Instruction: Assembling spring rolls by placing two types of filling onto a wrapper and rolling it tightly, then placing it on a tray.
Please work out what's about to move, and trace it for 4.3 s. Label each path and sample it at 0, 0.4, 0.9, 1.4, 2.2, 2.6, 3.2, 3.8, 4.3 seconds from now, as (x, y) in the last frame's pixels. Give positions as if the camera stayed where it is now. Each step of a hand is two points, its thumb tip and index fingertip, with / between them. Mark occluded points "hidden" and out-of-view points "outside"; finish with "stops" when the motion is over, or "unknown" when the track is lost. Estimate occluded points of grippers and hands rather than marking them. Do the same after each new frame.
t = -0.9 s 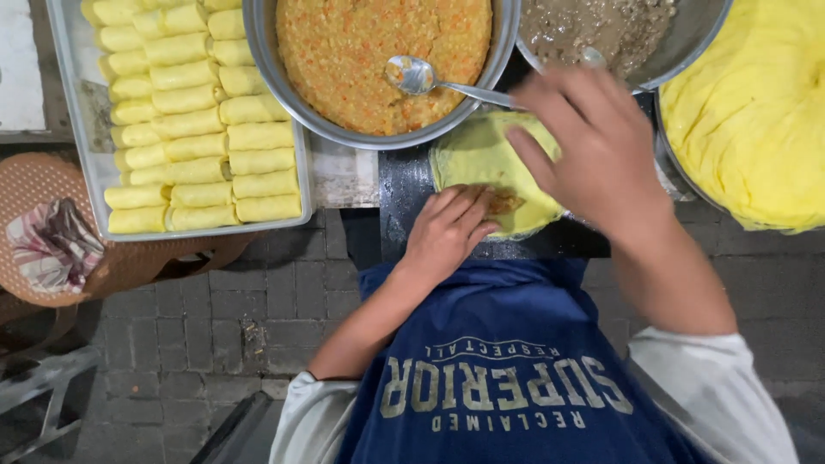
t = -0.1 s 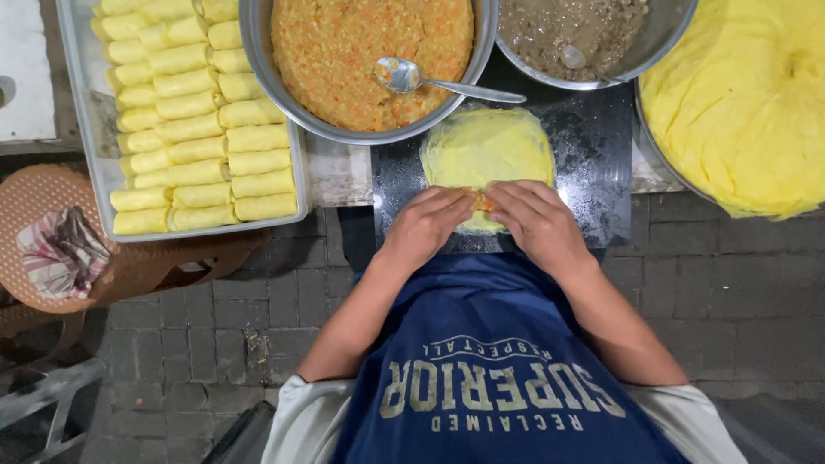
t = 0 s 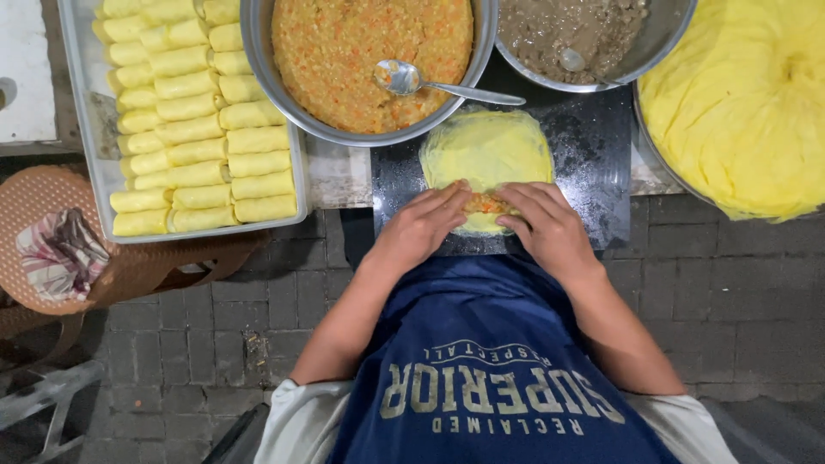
small metal spoon for brown filling: (579, 64) (579, 64) (579, 64) (631, 6) (581, 71) (589, 73) (620, 88) (511, 197) (527, 199)
left hand: (468, 219)/(475, 194) (459, 203)/(466, 206) (482, 211)/(487, 195) (468, 207)/(475, 200) (467, 206)/(473, 200) (468, 204)/(474, 199) (466, 203)/(467, 194) (485, 192)/(477, 173) (463, 194)/(484, 194)
right hand: (496, 216)/(495, 191) (495, 214)/(490, 201) (589, 104)/(616, 66) (681, 19)/(672, 8) (620, 78)/(610, 72) (645, 74)/(636, 60) (682, 87)/(681, 80) (546, 206)/(543, 201) (573, 215)/(566, 212)

